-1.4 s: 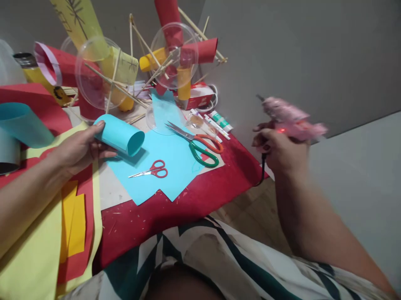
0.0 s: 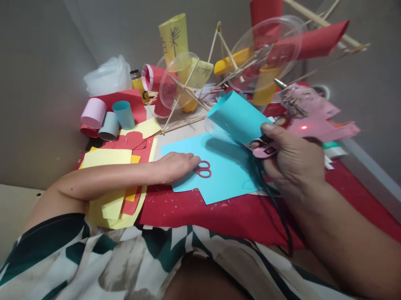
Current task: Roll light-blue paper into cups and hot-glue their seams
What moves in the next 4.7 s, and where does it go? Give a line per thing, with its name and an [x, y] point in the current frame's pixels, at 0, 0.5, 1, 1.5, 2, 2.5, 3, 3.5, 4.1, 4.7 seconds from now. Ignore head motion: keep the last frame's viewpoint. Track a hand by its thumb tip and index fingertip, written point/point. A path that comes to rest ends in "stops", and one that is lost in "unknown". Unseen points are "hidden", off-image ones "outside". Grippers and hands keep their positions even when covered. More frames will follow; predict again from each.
light-blue paper tube: [238, 118] [243, 121] [227, 130] [216, 138] [210, 150] [192, 140] [199, 153] [204, 154] [197, 139] [187, 141]
pink hot glue gun: [313, 115] [327, 120] [289, 126] [285, 131] [266, 134] [278, 132] [279, 141] [271, 139] [283, 137] [276, 138]
small red scissors: [198, 169] [176, 158] [106, 150] stops
left hand: [191, 168]/[193, 167] [168, 164]/[175, 161] [102, 155]/[105, 147] [189, 166]/[194, 130] [201, 163]/[196, 165] [188, 138]/[186, 137] [190, 145]/[190, 146] [199, 148]/[195, 152] [190, 143]/[184, 150] [190, 154]/[182, 160]
right hand: [258, 126]/[276, 124] [267, 132]/[291, 127] [244, 138]/[264, 135] [240, 141]/[252, 138] [230, 145]/[237, 150] [243, 137]/[231, 147] [233, 146]/[236, 142] [232, 145]/[235, 148] [235, 142]/[237, 149] [233, 145]/[236, 148]

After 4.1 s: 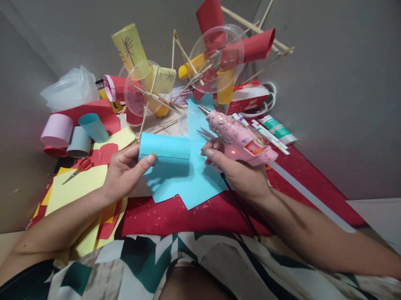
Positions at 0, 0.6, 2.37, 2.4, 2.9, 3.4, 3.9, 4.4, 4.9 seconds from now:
light-blue paper tube: [165, 150] [157, 152] [188, 176] [188, 175] [165, 159] [167, 164] stops
pink hot glue gun: [239, 139] [235, 140] [216, 153] [216, 153] [241, 160] [213, 181] [208, 186] [204, 183] [205, 181]
left hand: [158, 156]/[155, 162] [162, 165]/[156, 173] [194, 203]/[189, 157] [194, 201]/[189, 159] [173, 178]/[167, 146] [171, 175]/[167, 148] [170, 174]/[167, 148] [171, 176]/[169, 150] [173, 178]/[168, 150]
right hand: [202, 148]/[205, 154] [201, 150]/[205, 153] [199, 159]/[207, 164] [199, 160]/[206, 165] [205, 168]/[199, 162] [189, 183]/[199, 183] [192, 189]/[196, 188] [187, 184]/[196, 189] [185, 181]/[198, 187]

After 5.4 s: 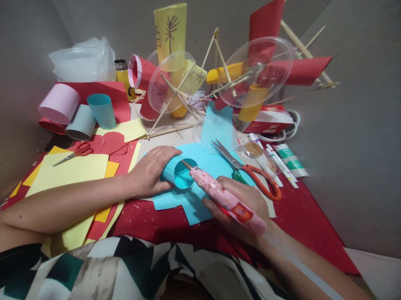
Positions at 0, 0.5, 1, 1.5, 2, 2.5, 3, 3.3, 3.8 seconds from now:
pink hot glue gun: [224, 198] [226, 194] [224, 196] [226, 194] [228, 192] [230, 190] stops
left hand: [180, 185]/[185, 156] [179, 182]/[184, 154] [179, 183]/[184, 154] [180, 184]/[186, 153] [175, 182]/[186, 153] [174, 179]/[184, 153] [174, 178]/[181, 151] stops
right hand: [202, 195]/[213, 202] [202, 193]/[213, 200] [201, 192]/[212, 200] [199, 192]/[206, 197] [204, 188]/[208, 193] [205, 187]/[207, 190] [210, 185]/[218, 196] [208, 185]/[213, 192] [208, 186]/[210, 192]

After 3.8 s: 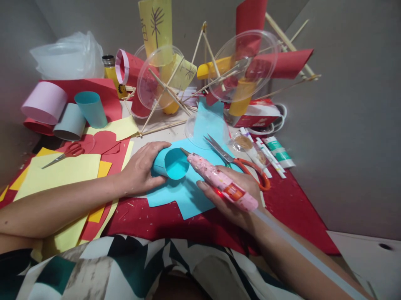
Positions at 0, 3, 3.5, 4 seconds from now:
light-blue paper tube: [171, 163] [163, 149] stops
left hand: [167, 175]/[171, 149] [161, 163]/[160, 134] [162, 161]/[159, 133] [161, 161]/[157, 132]
right hand: [199, 181]/[201, 187] [198, 181]/[195, 175] [198, 182]/[193, 176] [196, 186]/[188, 177]

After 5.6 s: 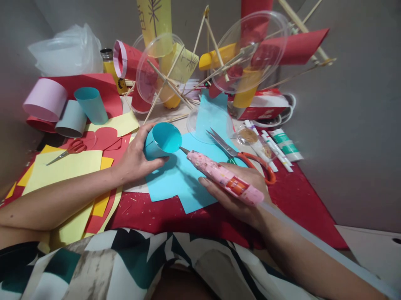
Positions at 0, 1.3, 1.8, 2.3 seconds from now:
light-blue paper tube: [163, 142] [164, 153] [162, 143] [165, 145]
left hand: [165, 158]/[161, 127] [164, 167]/[159, 135] [160, 158]/[158, 128] [160, 160]/[165, 131]

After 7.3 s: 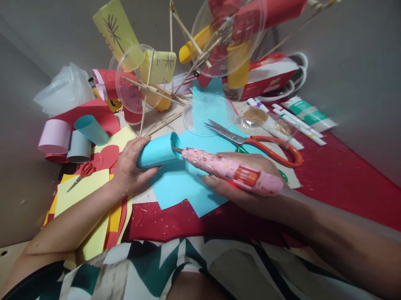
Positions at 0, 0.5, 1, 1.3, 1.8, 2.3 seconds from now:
right hand: [198, 176]/[196, 174] [201, 174]/[200, 178] [198, 176]/[202, 183] [198, 176]/[200, 181] [199, 177]/[204, 182] [199, 176]/[205, 184]

